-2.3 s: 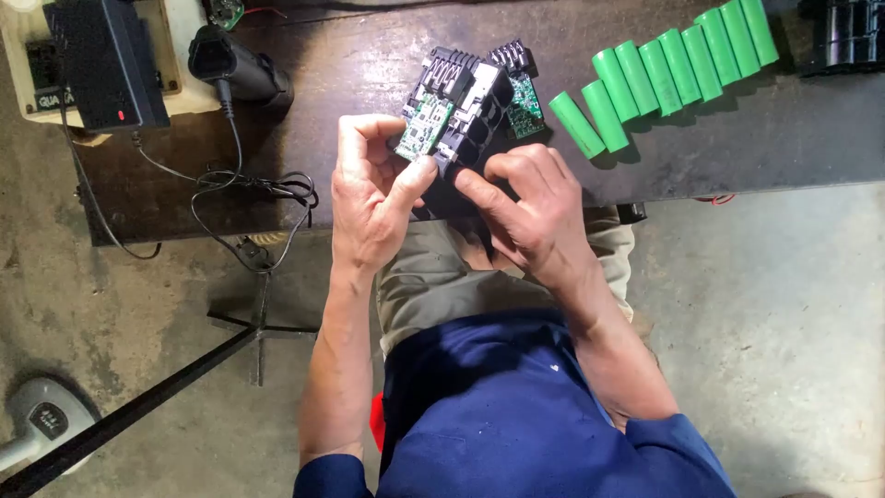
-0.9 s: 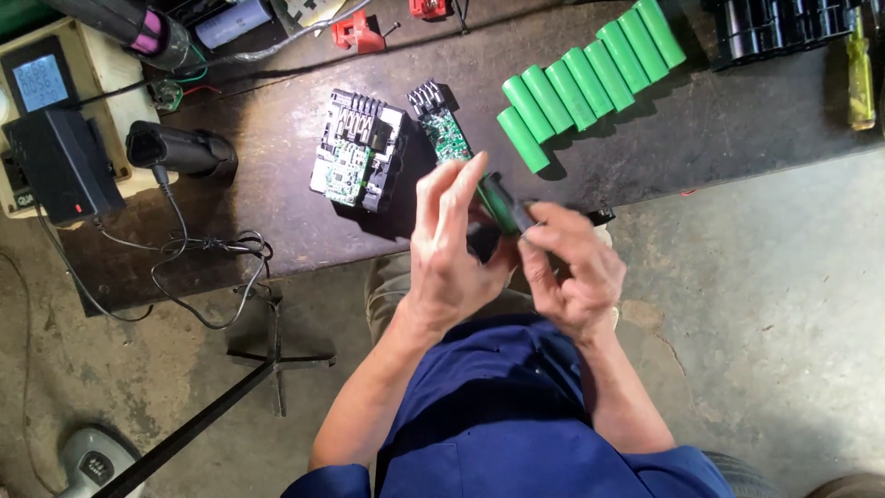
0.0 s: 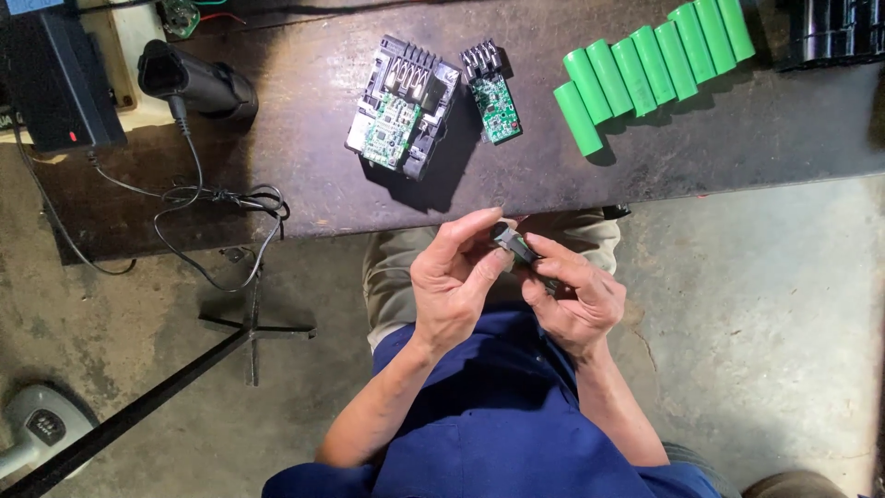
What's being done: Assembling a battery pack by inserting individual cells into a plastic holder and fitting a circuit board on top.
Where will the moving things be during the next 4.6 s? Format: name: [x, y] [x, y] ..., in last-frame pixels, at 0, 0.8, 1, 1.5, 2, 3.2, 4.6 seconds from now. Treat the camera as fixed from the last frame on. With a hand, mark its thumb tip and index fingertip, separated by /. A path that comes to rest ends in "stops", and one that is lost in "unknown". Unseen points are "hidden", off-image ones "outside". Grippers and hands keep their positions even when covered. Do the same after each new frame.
green battery cell: [526, 257] [486, 239] [486, 238] [510, 251] [521, 263] [496, 298] hidden
green battery cell: [578, 119] [578, 119] [572, 116] [522, 239] [535, 254] [497, 280] [482, 209]
left hand: [509, 253]/[498, 210] [475, 228]/[462, 200] [477, 225]/[466, 196] [493, 238]/[479, 207] [502, 249]/[489, 216] [505, 304]/[508, 259] [395, 203]/[377, 176]
right hand: [519, 268]/[537, 268] [584, 165]/[616, 158] [576, 138]/[594, 138] [524, 261]/[551, 252] [540, 278]/[562, 265] [513, 309]/[506, 253] [495, 225]/[510, 208]

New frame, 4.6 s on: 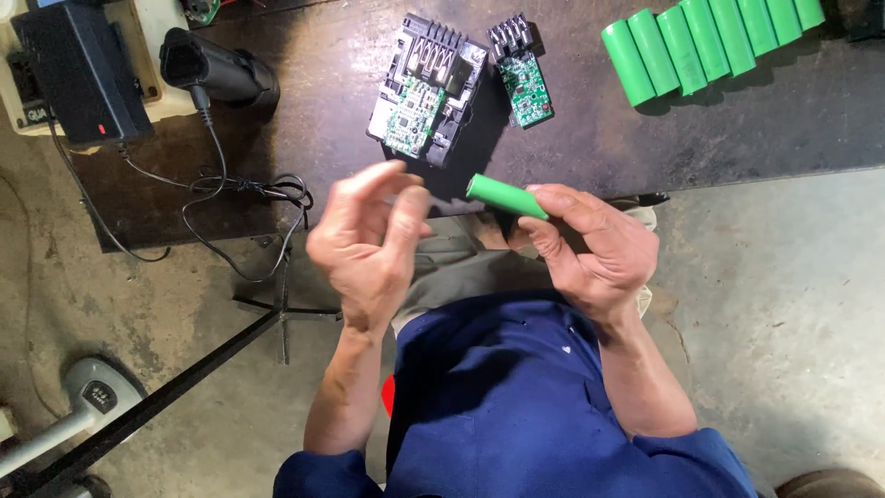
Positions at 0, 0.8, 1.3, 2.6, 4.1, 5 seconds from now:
black plastic cell holder with circuit board: [427, 91] [436, 98] [436, 100] [407, 80] [414, 94] [407, 96]
green battery cell: hidden hidden hidden [523, 204] [488, 192] [521, 182]
green battery cell: [509, 198] [485, 179] [474, 178] [533, 192] [503, 177] [540, 167]
left hand: [418, 192]/[399, 164] [443, 177]/[406, 125] [438, 178]/[399, 118] [380, 127]/[367, 92] [338, 115]/[353, 102] [331, 137]/[329, 108]
right hand: [522, 214]/[539, 197] [503, 201]/[517, 179] [497, 202]/[502, 179] [549, 211]/[569, 194] [524, 197]/[534, 174] [557, 184]/[577, 158]

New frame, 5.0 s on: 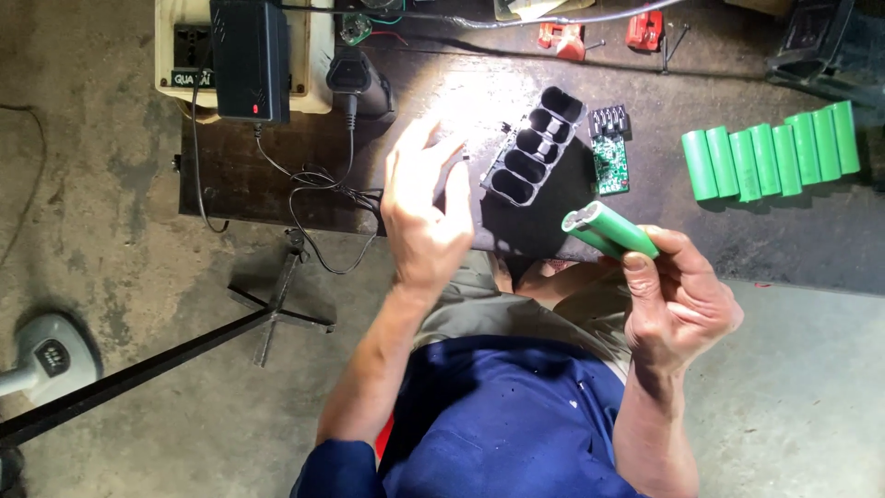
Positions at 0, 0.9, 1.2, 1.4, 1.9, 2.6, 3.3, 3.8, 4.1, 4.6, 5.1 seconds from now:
black plastic cell holder with circuit board: [532, 147] [572, 181] [573, 181] [571, 183] [568, 177] [571, 178] [573, 178] [572, 179] [574, 181] [574, 187] [573, 176]
green battery cell: [599, 239] [605, 269] hidden hidden hidden hidden hidden hidden hidden hidden hidden
green battery cell: [619, 231] [618, 262] [606, 260] [603, 259] [594, 252] [593, 246] [595, 247] [595, 252] [594, 255] [586, 255] [580, 245]
left hand: [456, 163]/[461, 139] [561, 260]/[508, 192] [555, 258]/[514, 195] [558, 256]/[512, 195] [554, 247]/[511, 187] [550, 248]/[513, 187] [552, 245]/[518, 188] [549, 246]/[515, 190] [550, 248]/[519, 189] [559, 269]/[521, 187] [568, 252]/[523, 184]
right hand: [633, 249]/[654, 231] [624, 283]/[651, 273] [606, 278]/[627, 269] [606, 274]/[624, 267] [610, 272]/[615, 265] [620, 267]/[615, 258] [619, 263]/[614, 254] [610, 267]/[612, 260] [606, 271]/[612, 263] [596, 275]/[603, 262] [595, 267]/[596, 257]

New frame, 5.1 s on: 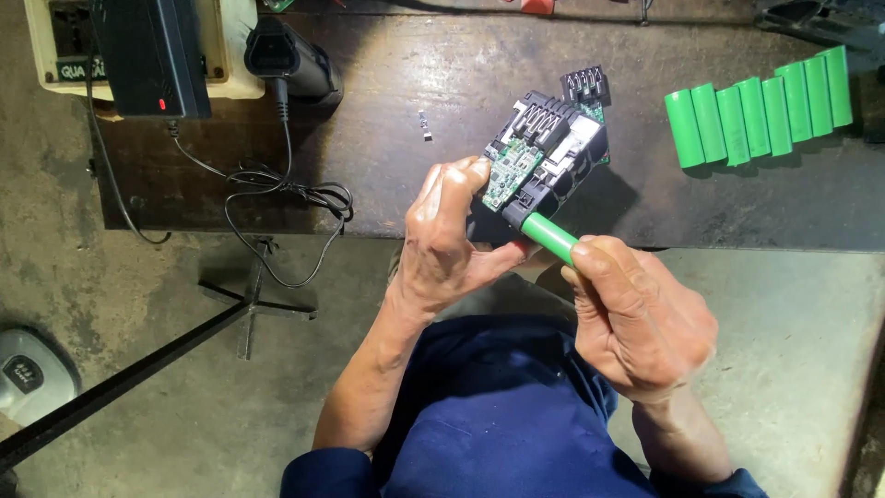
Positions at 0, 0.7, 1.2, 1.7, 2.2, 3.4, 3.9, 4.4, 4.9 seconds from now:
black plastic cell holder with circuit board: [543, 156] [541, 162] [534, 158] [528, 162] [522, 163] [502, 171] [486, 310] [502, 324] [530, 351]
green battery cell: hidden hidden [586, 226] [609, 209] [595, 225] [597, 206] [558, 297] [545, 327] [546, 344]
green battery cell: [555, 238] [556, 237] [600, 203] [622, 183] [608, 204] [607, 174] [558, 277] [539, 310] [538, 335]
left hand: [543, 240]/[488, 169] [522, 226]/[486, 174] [561, 239]/[486, 145] [545, 224]/[500, 136] [537, 224]/[495, 147] [497, 209]/[481, 125] [500, 311]/[469, 280] [526, 339]/[489, 294] [546, 367]/[526, 319]
right hand: [572, 262]/[573, 252] [579, 255]/[586, 240] [621, 226]/[645, 190] [634, 193]/[654, 161] [627, 213]/[648, 191] [616, 182]/[632, 150] [592, 275]/[554, 273] [545, 297]/[527, 295] [544, 299]/[521, 319]

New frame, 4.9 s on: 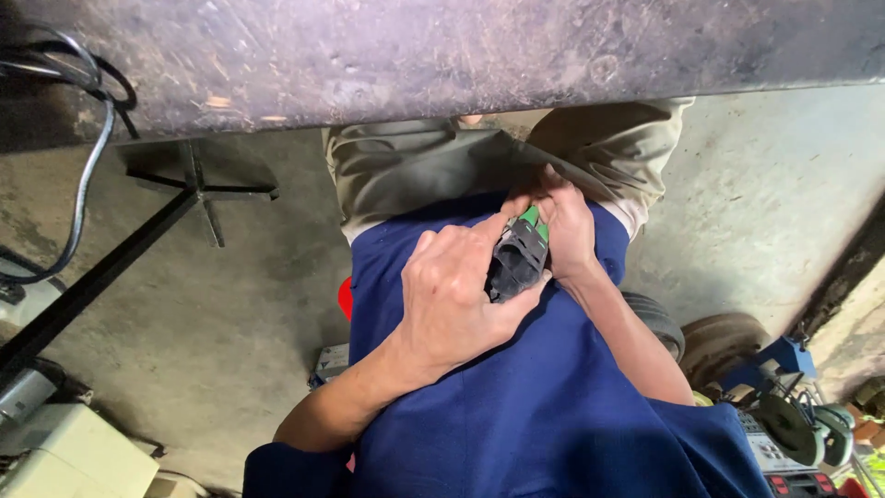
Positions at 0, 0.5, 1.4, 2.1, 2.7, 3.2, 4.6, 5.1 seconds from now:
black plastic cell holder with circuit board: [516, 260] [536, 283] [494, 262] [482, 237] [510, 263] [518, 280] [577, 338] [574, 345]
green battery cell: [539, 228] hidden hidden [506, 238] [546, 278] [546, 292] [585, 331] [584, 344]
green battery cell: [528, 217] hidden hidden [495, 219] [553, 254] [557, 270] [596, 308] [594, 322]
left hand: [538, 276]/[509, 216] [537, 291]/[511, 230] [521, 282]/[499, 221] [499, 252]/[489, 206] [548, 293]/[541, 229] [559, 293]/[542, 262] [600, 344]/[580, 315] [595, 357]/[578, 322]
right hand: [537, 167]/[505, 197] [493, 204]/[507, 242] [499, 203]/[521, 231] [524, 201]/[510, 201] [561, 250]/[553, 247] [553, 250]/[557, 261] [580, 279]/[588, 301] [583, 295]/[592, 316]

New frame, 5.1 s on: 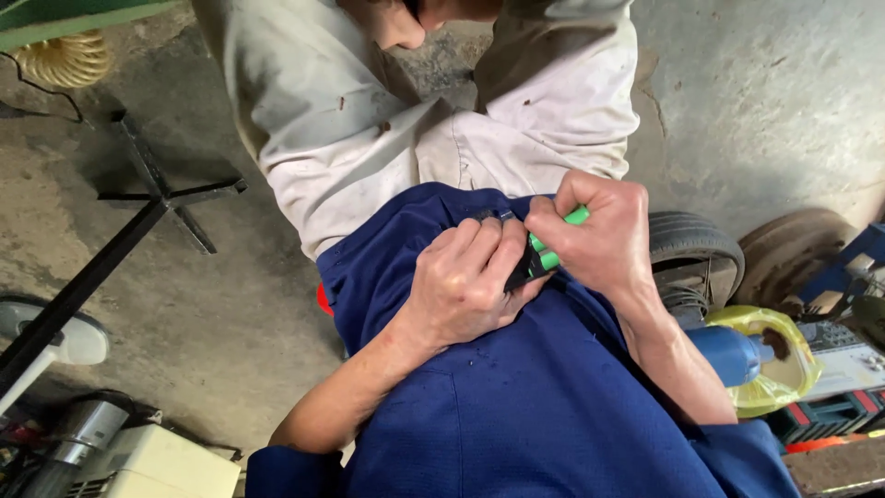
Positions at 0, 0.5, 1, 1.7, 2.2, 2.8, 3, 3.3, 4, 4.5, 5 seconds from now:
black plastic cell holder with circuit board: [517, 257] [520, 262] [529, 250] [493, 224] [484, 224] [491, 210] [482, 213] [498, 203] [473, 198] [437, 198] [445, 205]
green battery cell: [552, 259] [550, 260] [819, 240] [600, 281] [581, 272] [569, 259] [577, 257] [571, 253] [505, 255] [474, 262] [363, 207]
green battery cell: [559, 227] [556, 230] [829, 204] [587, 258] [564, 257] [552, 247] [560, 242] [553, 235] [500, 234] [470, 246] [361, 229]
left hand: [547, 267]/[519, 225] [549, 268]/[524, 229] [532, 304]/[517, 230] [482, 266]/[465, 198] [497, 265]/[434, 182] [528, 238]/[458, 178] [512, 238]/[460, 175] [541, 258]/[544, 205] [523, 264]/[496, 214] [462, 270]/[499, 268] [367, 240]/[357, 218]
right hand: [537, 193]/[555, 220] [540, 198]/[561, 225] [819, 219]/[815, 159] [552, 253]/[537, 185] [541, 231]/[525, 176] [529, 193]/[508, 172] [539, 188]/[515, 159] [559, 164]/[523, 147] [524, 181]/[512, 212] [478, 182]/[475, 224] [460, 267]/[473, 167]

